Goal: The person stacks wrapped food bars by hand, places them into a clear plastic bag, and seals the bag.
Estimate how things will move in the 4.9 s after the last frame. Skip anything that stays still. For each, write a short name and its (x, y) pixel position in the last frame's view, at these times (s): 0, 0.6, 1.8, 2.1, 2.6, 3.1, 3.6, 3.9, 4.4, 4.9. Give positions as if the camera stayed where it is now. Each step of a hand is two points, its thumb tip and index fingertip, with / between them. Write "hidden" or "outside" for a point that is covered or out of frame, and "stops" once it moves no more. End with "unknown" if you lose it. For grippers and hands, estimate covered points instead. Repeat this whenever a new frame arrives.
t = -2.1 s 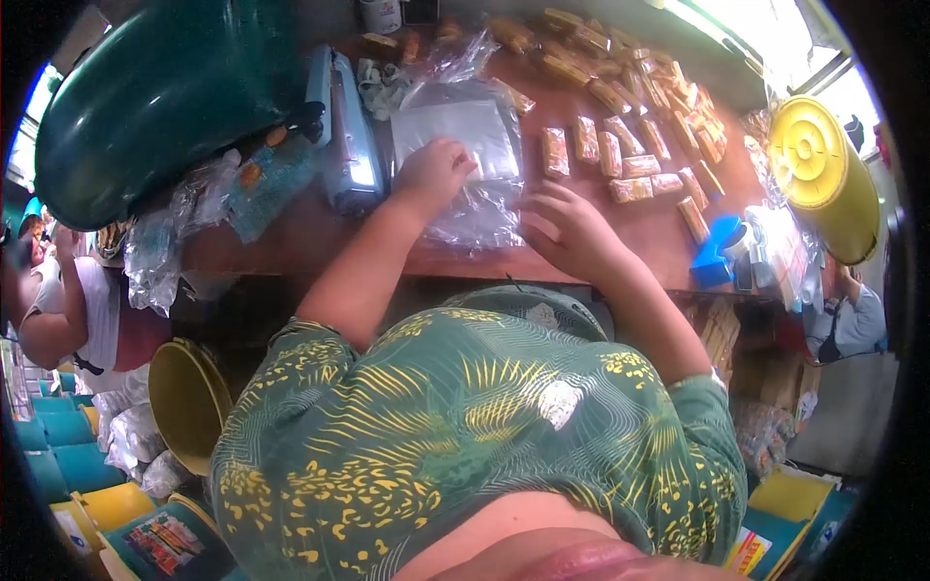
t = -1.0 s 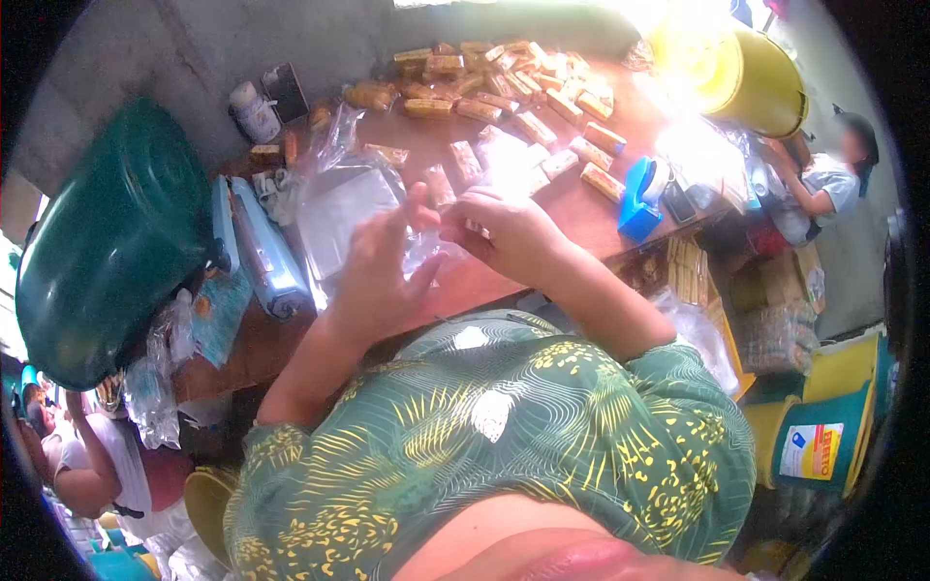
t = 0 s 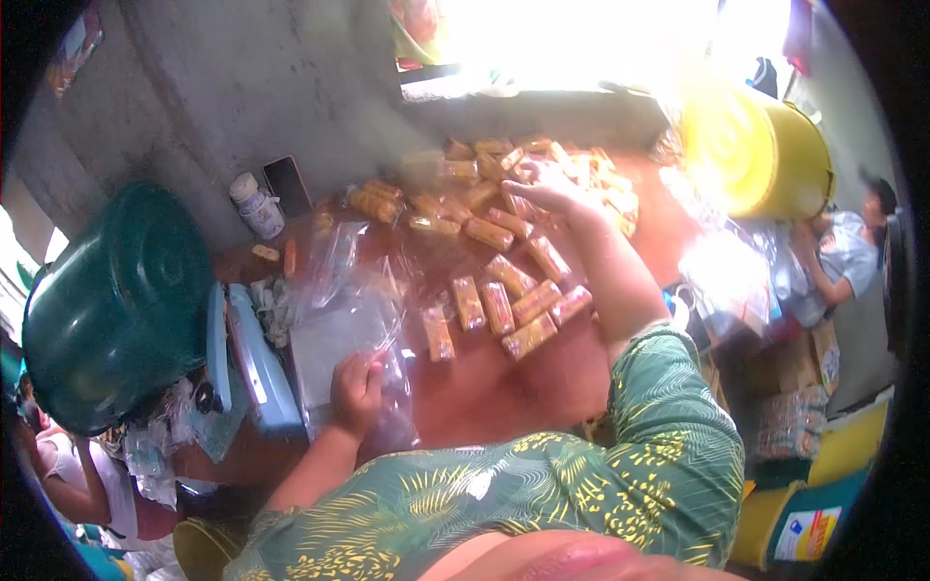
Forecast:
clear plastic bag: (381, 312) (385, 312) (377, 311) (377, 311) (375, 312) (373, 315) (314, 292) (397, 293) (421, 288) (418, 296)
stack of wrapped food bars: hidden hidden hidden (576, 151) (548, 174) (549, 158) (465, 348) (456, 350) (473, 322) (476, 336)
left hand: (375, 365)/(382, 355) (377, 361)/(381, 359) (379, 362)/(383, 359) (379, 362)/(382, 358) (380, 364)/(381, 359) (376, 360)/(378, 357) (365, 336)/(326, 306) (465, 371)/(430, 299) (468, 337)/(455, 306) (482, 368)/(461, 309)
right hand: (505, 187)/(527, 163) (508, 183)/(516, 176) (548, 168)/(566, 169) (563, 161)/(577, 152) (542, 180)/(553, 165) (547, 175)/(566, 153) (479, 370)/(476, 356) (474, 375)/(466, 358) (519, 285)/(528, 275) (502, 363)/(494, 351)

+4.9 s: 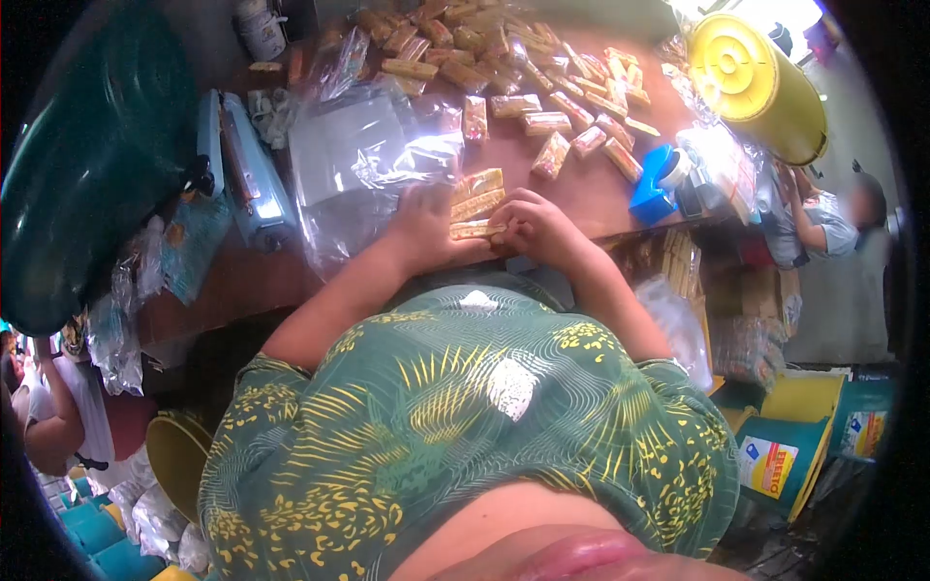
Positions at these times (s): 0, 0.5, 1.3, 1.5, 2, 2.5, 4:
clear plastic bag: (400, 157) (383, 163) (380, 166) (382, 162) (420, 181) (439, 162) (484, 174)
stack of wrapped food bars: (475, 205) (469, 200) (469, 197) (469, 197) (493, 223) (499, 200) (511, 211)
left hand: (482, 244)/(455, 171) (468, 243)/(440, 176) (474, 238)/(442, 174) (473, 234)/(439, 163) (488, 257)/(476, 197) (501, 241)/(494, 184) (472, 198)/(489, 169)
right hand: (506, 237)/(499, 223) (548, 167)/(542, 159) (563, 135)/(555, 127) (584, 112)/(584, 113) (541, 151)/(551, 130) (501, 205)/(506, 160) (517, 232)/(531, 184)

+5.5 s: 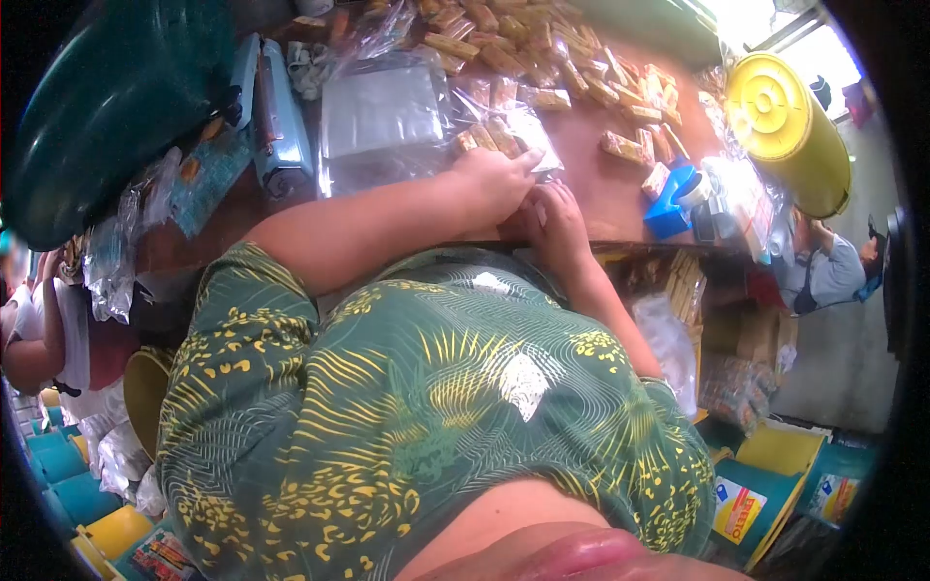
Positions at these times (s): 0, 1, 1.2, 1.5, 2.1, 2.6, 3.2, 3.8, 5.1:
clear plastic bag: (506, 134) (372, 103) (362, 110) stops
stack of wrapped food bars: (491, 142) (353, 97) (350, 105) stops
stack of wrapped food bars: hidden (494, 85) (508, 90) (559, 151) (525, 164) (520, 160) (520, 158) (524, 157) (530, 168)
left hand: (513, 198)/(524, 175) (352, 139)/(375, 91) (457, 131)/(479, 88) (489, 115)/(492, 96) (514, 189)/(519, 144) (513, 187)/(511, 142) (509, 196)/(517, 128) (515, 194)/(519, 132) (515, 208)/(525, 120)
right hand: (522, 208)/(528, 198) (441, 136)/(435, 111) (491, 127)/(497, 108) (563, 168)/(573, 159) (545, 170)/(545, 163) (540, 127)/(536, 119) (542, 61)/(549, 46) (549, 64)/(554, 68) (547, 149)/(551, 138)

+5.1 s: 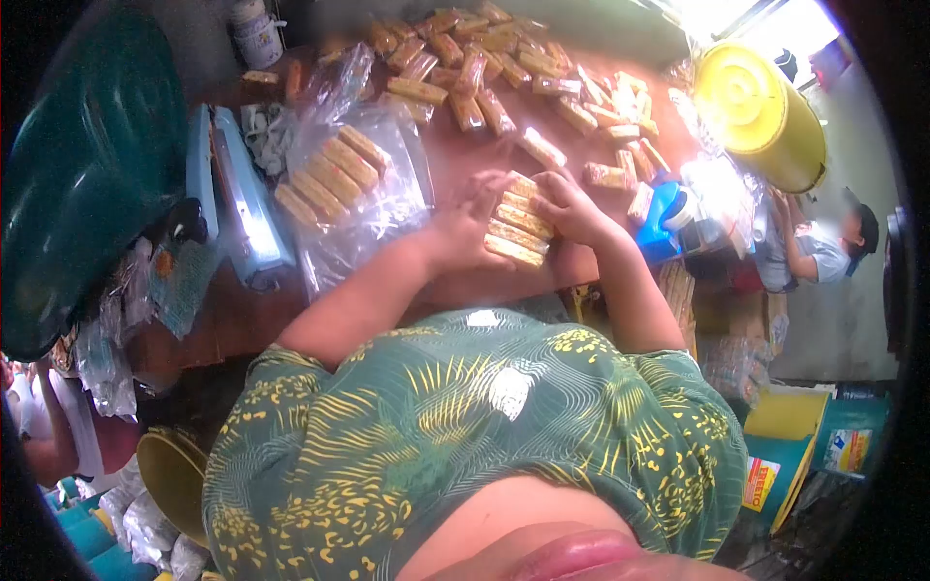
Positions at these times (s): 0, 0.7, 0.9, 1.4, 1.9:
clear plastic bag: (346, 182) (346, 182) (346, 182) (340, 207) (367, 226)
stack of wrapped food bars: (520, 221) (521, 229) (526, 229) (434, 243) (460, 248)
left hand: (510, 262)/(511, 173) (512, 264)/(522, 206) (435, 259)/(412, 209) (380, 266)/(381, 265) (511, 237)/(491, 231)
right hand: (533, 194)/(535, 179) (508, 264)/(528, 204) (514, 263)/(537, 209) (435, 279)/(444, 219) (453, 277)/(456, 230)

